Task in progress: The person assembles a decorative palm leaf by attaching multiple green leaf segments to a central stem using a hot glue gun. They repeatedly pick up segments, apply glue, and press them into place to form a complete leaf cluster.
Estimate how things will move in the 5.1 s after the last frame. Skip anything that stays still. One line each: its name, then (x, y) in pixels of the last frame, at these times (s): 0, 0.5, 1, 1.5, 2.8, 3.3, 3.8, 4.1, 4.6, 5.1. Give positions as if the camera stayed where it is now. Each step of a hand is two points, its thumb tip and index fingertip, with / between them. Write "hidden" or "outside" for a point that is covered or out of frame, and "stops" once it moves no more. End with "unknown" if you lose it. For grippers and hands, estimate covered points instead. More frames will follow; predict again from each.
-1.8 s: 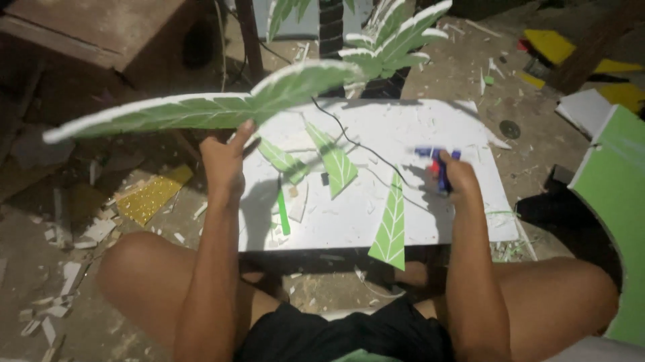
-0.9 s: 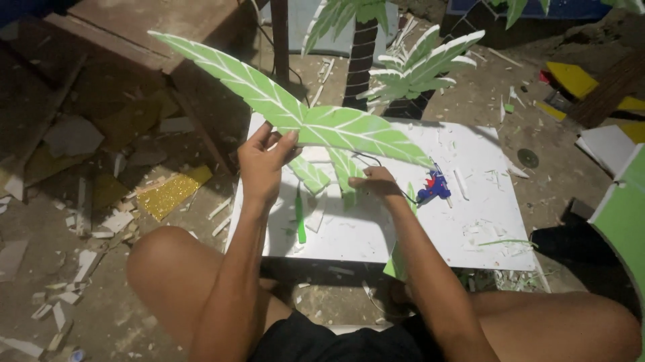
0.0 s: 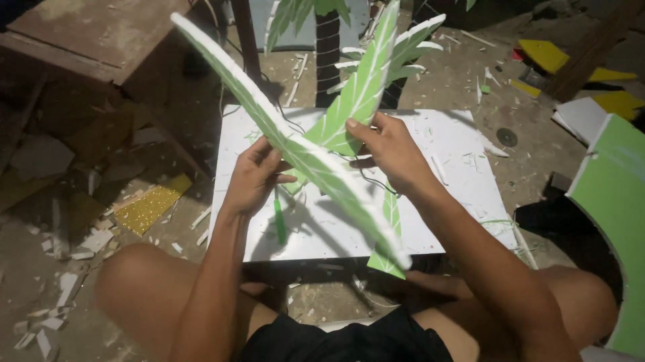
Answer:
double-bladed green foam frond: (287, 146) (261, 149) (265, 152) (277, 143) (297, 137) (290, 144) (290, 145) (290, 146) (290, 144) (284, 141)
large green foam leaf: (361, 90) (352, 72) (331, 80) (309, 74) (291, 73) (275, 79) (268, 84) (268, 83) (275, 76) (270, 78)
left hand: (279, 151)/(283, 132) (269, 151)/(264, 119) (264, 152)/(260, 115) (266, 147)/(267, 128) (285, 148)/(284, 144) (282, 136)/(281, 141) (281, 140)/(275, 142) (282, 141)/(280, 144) (284, 140)/(280, 144) (273, 142)/(278, 149)
right hand: (346, 121)/(349, 125) (325, 124)/(331, 133) (314, 131)/(323, 146) (303, 128)/(307, 140) (310, 135)/(302, 104) (314, 154)/(318, 105) (313, 156)/(311, 125) (310, 120)/(307, 104) (306, 110)/(302, 99) (313, 137)/(309, 83)

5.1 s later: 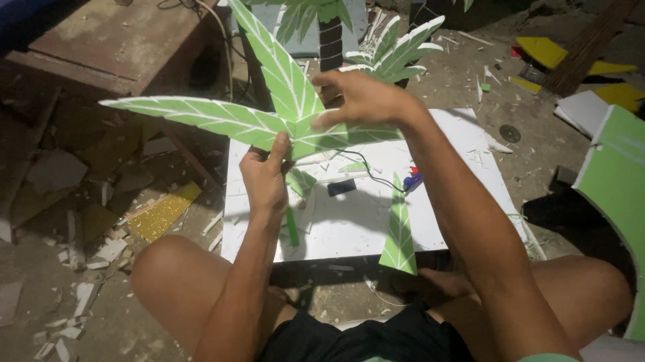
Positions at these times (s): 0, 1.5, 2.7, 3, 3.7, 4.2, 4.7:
double-bladed green foam frond: (294, 137) (335, 161) (327, 167) (338, 156) (341, 165) (341, 166) (326, 165)
blue hot glue gun: (413, 180) (413, 180) (413, 180) (413, 180) (413, 180) (413, 180) (422, 160)
large green foam leaf: (282, 75) (376, 212) (365, 208) (370, 205) (364, 212) (362, 210) (335, 195)
left hand: (284, 137)/(289, 145) (308, 160)/(318, 135) (327, 181)/(326, 152) (340, 177)/(322, 148) (351, 178)/(330, 155) (353, 185)/(330, 162) (340, 184)/(327, 164)
right hand: (321, 131)/(316, 81) (372, 166)/(375, 164) (412, 155)/(433, 129) (401, 151)/(401, 136) (390, 154)/(390, 142) (387, 154)/(385, 145) (405, 166)/(421, 179)

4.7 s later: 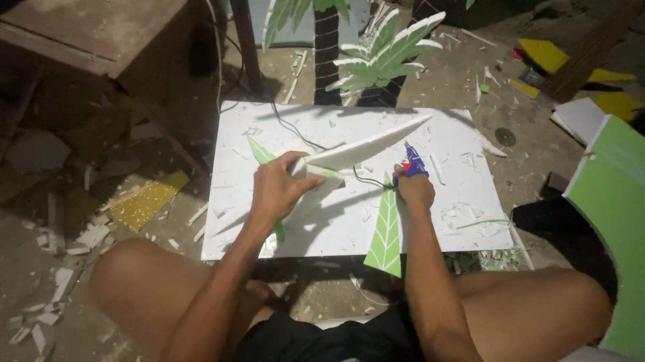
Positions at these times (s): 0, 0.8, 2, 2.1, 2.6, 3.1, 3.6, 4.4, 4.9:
double-bladed green foam frond: (307, 164) (292, 153) (294, 149) (292, 151) (294, 151) (287, 145) (298, 142) (306, 143) (309, 144)
blue hot glue gun: (413, 163) (359, 159) (326, 172) (312, 179) (288, 186) (419, 171) (390, 180) stops
large green foam leaf: (314, 196) (301, 191) (298, 182) (299, 183) (301, 186) (304, 190) (325, 189) (334, 196) (332, 197)
left hand: (321, 185)/(308, 163) (308, 167)/(289, 146) (298, 165)/(284, 141) (295, 167)/(285, 143) (288, 168)/(285, 145) (295, 160)/(276, 144) (303, 155)/(284, 143) (309, 166)/(294, 149) (307, 168)/(293, 149)
right hand: (396, 168)/(412, 182) (354, 177)/(354, 175) (329, 182)/(336, 167) (323, 187)/(328, 173) (307, 193)/(322, 178) (428, 166)/(422, 171) (324, 167)/(339, 147) (339, 139)/(342, 135) (339, 140)/(343, 140)

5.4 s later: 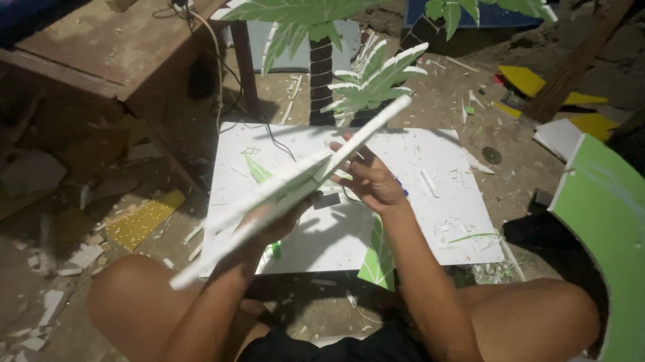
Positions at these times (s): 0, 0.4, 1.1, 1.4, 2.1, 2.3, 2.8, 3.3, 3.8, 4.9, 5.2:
double-bladed green foam frond: (314, 179) (312, 134) (291, 149) (286, 151) (287, 144) (277, 141) (270, 148) (281, 147) (277, 145) (227, 131) (219, 137)
large green foam leaf: (272, 191) (288, 82) (280, 85) (272, 86) (267, 89) (253, 91) (242, 100) (250, 95) (246, 96) (170, 91) (179, 88)
small green foam leaf: (258, 170) (258, 170) (258, 170) (258, 170) (258, 170) (258, 170) (258, 170) (258, 170) (258, 170) (258, 170) (269, 180)
left hand: (276, 172)/(302, 162) (298, 184)/(291, 147) (286, 150)/(285, 147) (283, 153)/(282, 148) (284, 156)/(278, 146) (272, 151)/(270, 145) (267, 146)/(266, 154) (284, 151)/(279, 150) (274, 156)/(274, 151) (227, 140)/(220, 141) (218, 141)/(214, 140)
right hand: (349, 165)/(348, 138) (354, 140)/(355, 133) (308, 112)/(316, 90) (296, 114)/(297, 100) (297, 110)/(298, 88) (312, 144)/(311, 100) (301, 149)/(303, 113) (294, 119)/(295, 102) (302, 111)/(295, 92) (303, 202)/(308, 189) (281, 192)/(287, 180)

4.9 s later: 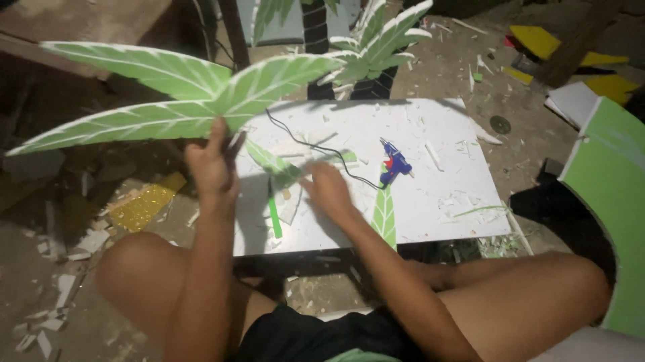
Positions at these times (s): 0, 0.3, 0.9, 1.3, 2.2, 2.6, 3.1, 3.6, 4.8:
double-bladed green foam frond: (220, 111) (211, 117) (244, 117) (245, 123) (245, 129) (240, 129) (237, 130) (239, 130) (242, 131)
large green foam leaf: (156, 70) (165, 67) (204, 61) (203, 69) (192, 75) (180, 77) (176, 77) (176, 76) (189, 74)
small green foam leaf: (274, 164) (264, 160) (304, 19) (272, 20) (245, 65) (240, 65) (228, 64) (228, 62) (221, 42)
left hand: (220, 120)/(213, 122) (210, 122)/(206, 121) (239, 129)/(238, 119) (241, 134)/(242, 119) (239, 133)/(233, 121) (246, 125)/(232, 111) (246, 123)/(228, 111) (247, 121)/(227, 112) (243, 126)/(232, 115)
right hand: (303, 183)/(308, 170) (281, 174)/(287, 161) (327, 60)/(352, 27) (303, 47)/(310, 37) (278, 94)/(283, 61) (264, 91)/(269, 61) (256, 88)/(263, 60) (256, 89)/(261, 59) (264, 65)/(262, 58)

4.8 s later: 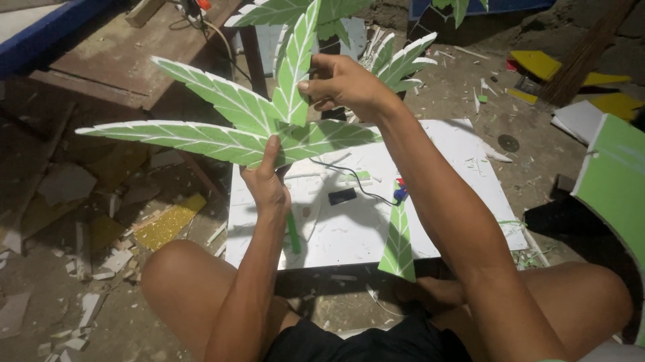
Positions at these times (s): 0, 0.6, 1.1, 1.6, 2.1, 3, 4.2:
large green foam leaf: (230, 99) (225, 97) (227, 100) (215, 102) (232, 105) (236, 101) (233, 99)
small green foam leaf: (295, 70) (292, 78) (290, 82) (282, 81) (301, 93) (316, 87) (318, 91)
left hand: (276, 143)/(264, 134) (270, 140)/(261, 132) (276, 140)/(261, 134) (268, 135)/(249, 135) (279, 137)/(259, 135) (278, 143)/(264, 137) (275, 140)/(259, 134)
right hand: (300, 89)/(297, 83) (300, 102)/(293, 89) (297, 107)/(291, 91) (342, 106)/(345, 116) (303, 119)/(307, 98) (312, 118)/(312, 97) (324, 96)/(323, 91)

